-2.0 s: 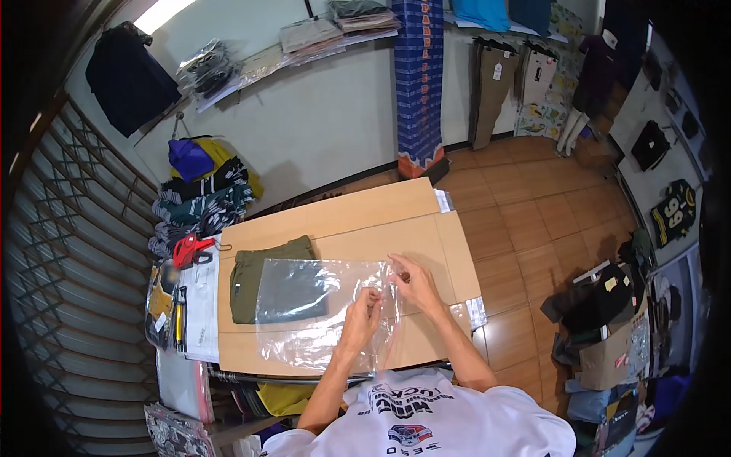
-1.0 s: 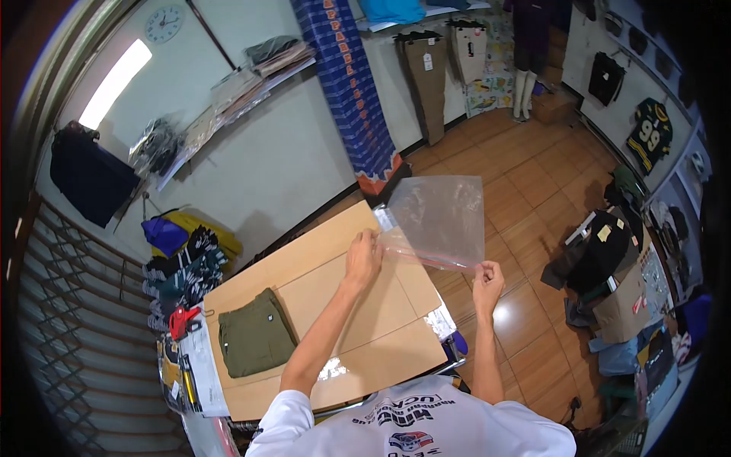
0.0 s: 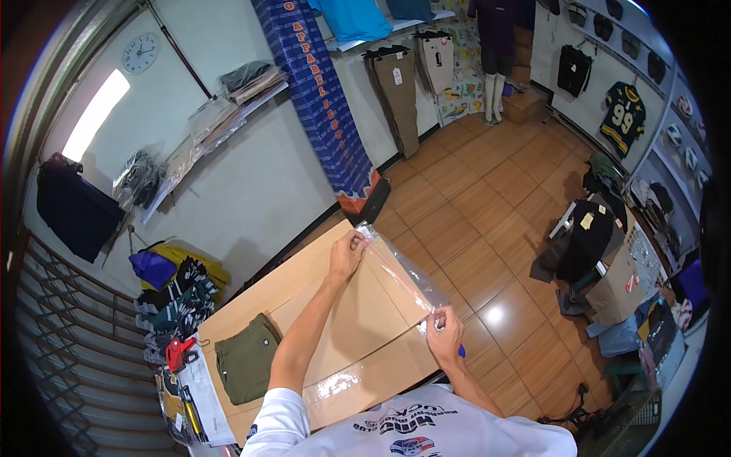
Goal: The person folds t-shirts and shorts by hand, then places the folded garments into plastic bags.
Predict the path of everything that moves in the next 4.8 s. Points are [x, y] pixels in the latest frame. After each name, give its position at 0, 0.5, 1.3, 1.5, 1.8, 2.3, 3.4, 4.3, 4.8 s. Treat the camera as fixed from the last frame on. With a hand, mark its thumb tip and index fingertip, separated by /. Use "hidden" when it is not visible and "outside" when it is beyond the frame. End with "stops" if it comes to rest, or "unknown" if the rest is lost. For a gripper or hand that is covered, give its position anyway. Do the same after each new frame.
clear plastic zip bag: [400, 270] [382, 294] [352, 315] [352, 316] [348, 316] [341, 320] [344, 318] [359, 312] [363, 301]
folded olive green shorts: [249, 359] [249, 359] [251, 366] [252, 362] [258, 361] [278, 352] [284, 342] [356, 311] [374, 296]
left hand: [367, 242]/[362, 240] [333, 269]/[333, 266] [267, 323]/[261, 309] [263, 345]/[253, 327] [277, 348]/[268, 328] [301, 330]/[300, 315] [266, 363]/[247, 350] [327, 362]/[309, 333] [348, 344]/[326, 316]
right hand: [430, 316]/[436, 314] [385, 348]/[390, 348] [327, 370]/[332, 365] [319, 353]/[323, 345] [308, 334]/[318, 335] [304, 339]/[312, 338] [320, 370]/[324, 369] [408, 335]/[413, 333] [440, 280]/[453, 269]

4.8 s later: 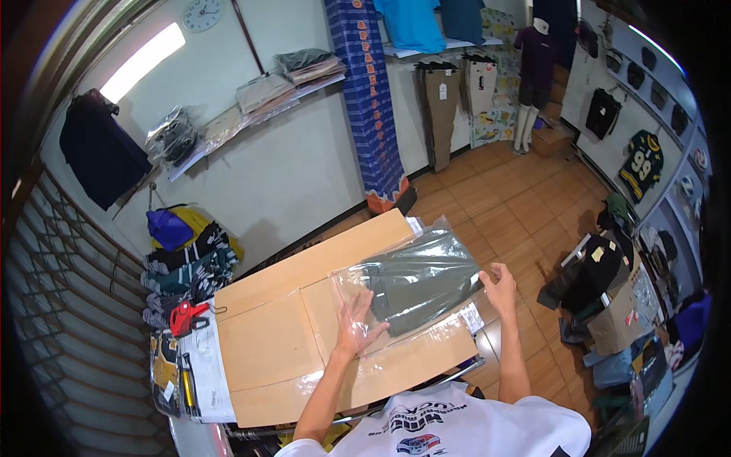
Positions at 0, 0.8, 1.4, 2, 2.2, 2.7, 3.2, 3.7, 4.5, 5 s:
clear plastic zip bag: [409, 283] [416, 284] [514, 226] [412, 289] [399, 300] [394, 305] [403, 290] [399, 309] [397, 322] [397, 321]
folded olive green shorts: [420, 280] [427, 277] [523, 224] [415, 282] [398, 293] [391, 297] [401, 280] [396, 295] [396, 307] [395, 309]
left hand: [387, 325]/[370, 294] [356, 325]/[349, 315] [356, 322]/[350, 315] [347, 341]/[339, 329] [352, 355]/[340, 351] [377, 361]/[372, 354] [377, 346]/[375, 337] [349, 371]/[344, 362] [339, 376]/[332, 368] [343, 376]/[335, 370]
right hand: [482, 273]/[493, 265] [461, 261]/[462, 258] [540, 205]/[540, 197] [439, 243]/[428, 228] [400, 256]/[392, 243] [429, 285]/[429, 267] [460, 339]/[466, 335] [453, 361]/[456, 361] [453, 370]/[451, 374] [449, 372]/[445, 376]

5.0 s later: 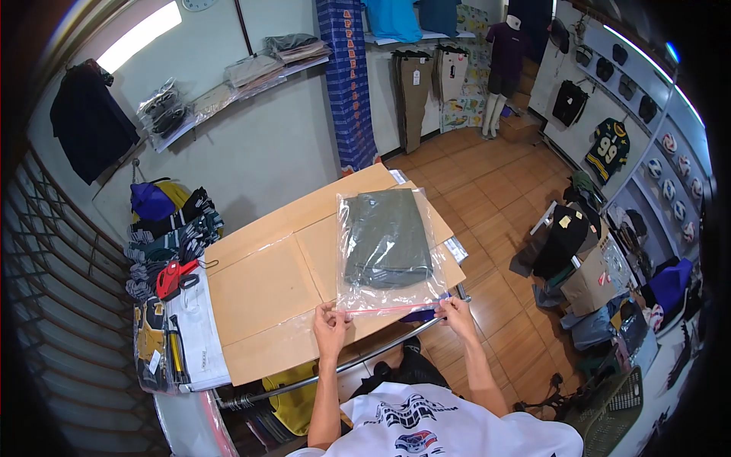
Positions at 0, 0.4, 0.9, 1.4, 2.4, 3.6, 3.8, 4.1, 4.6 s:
left hand: [341, 310]/[333, 306] [342, 310]/[334, 304] [346, 309]/[336, 301] [346, 309]/[339, 302] [357, 309]/[355, 301] [369, 309]/[362, 301] [369, 308]/[362, 301] [373, 308]/[365, 300] [379, 308]/[371, 299]
right hand: [442, 299]/[438, 305] [438, 300]/[435, 305] [436, 298]/[433, 302] [438, 296]/[434, 302] [422, 301]/[419, 306] [419, 299]/[414, 307] [429, 295]/[423, 303] [436, 295]/[431, 302] [440, 296]/[434, 303]

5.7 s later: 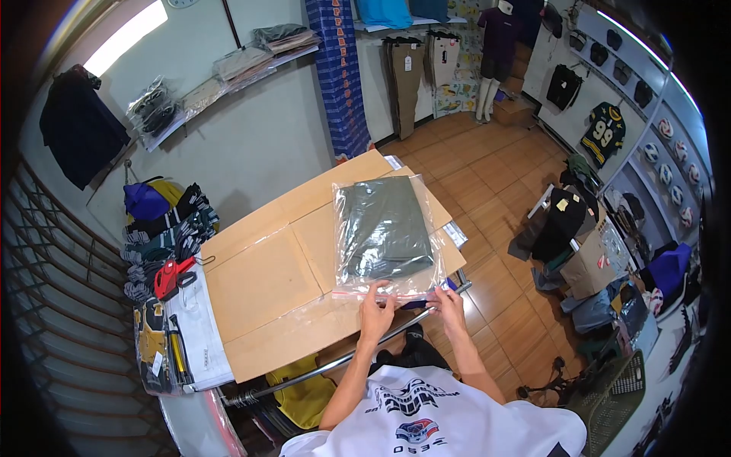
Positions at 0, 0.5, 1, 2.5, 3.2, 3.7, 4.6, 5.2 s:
clear plastic zip bag: [386, 238] [386, 238] [383, 238] [540, 232] [473, 148] [418, 116] [328, 106] [257, 100]
folded olive green shorts: [385, 227] [384, 227] [382, 225] [543, 227] [473, 142] [417, 111] [326, 102] [256, 95]
left hand: [392, 294]/[385, 285] [384, 294]/[371, 281] [346, 276]/[324, 265] [535, 212]/[527, 212] [467, 137]/[462, 138] [417, 109]/[412, 111] [327, 107]/[322, 111] [262, 107]/[257, 108]
right hand: [438, 286]/[432, 292] [444, 273]/[444, 274] [418, 248]/[434, 236] [562, 230]/[561, 231] [491, 140]/[492, 142] [432, 106]/[431, 108] [337, 91]/[341, 90] [271, 85]/[270, 86]

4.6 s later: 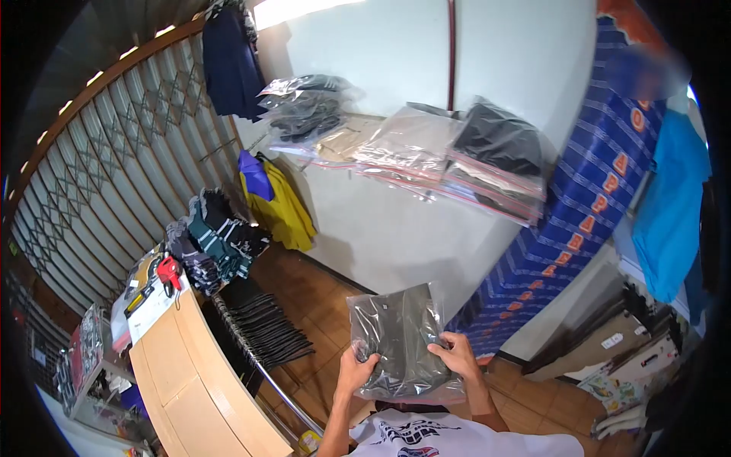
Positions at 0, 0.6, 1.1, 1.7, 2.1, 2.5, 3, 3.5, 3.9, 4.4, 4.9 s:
clear plastic zip bag: [402, 344] [333, 239] [325, 153] [352, 139] [348, 134] [348, 134] [348, 134] [348, 134] hidden hidden hidden
folded olive green shorts: [401, 340] [332, 234] [325, 146] [353, 133] [349, 131] [349, 131] [349, 131] [349, 131] hidden hidden hidden
left hand: [376, 356]/[371, 349] [316, 263]/[311, 256] [304, 167]/[302, 159] [329, 131]/[330, 130] [326, 129]/[319, 121] [323, 243]/[317, 240] [360, 317]/[351, 320] [370, 414]/[372, 415] outside outside/[483, 454] outside
right hand: [429, 347]/[443, 348] [364, 240]/[371, 237] [345, 168]/[355, 154] [321, 159]/[324, 150] [329, 213]/[330, 216] [367, 262]/[371, 264] [405, 308]/[404, 312] [414, 343]/[416, 348] [386, 396]/[388, 398] [373, 445]/[373, 442] outside

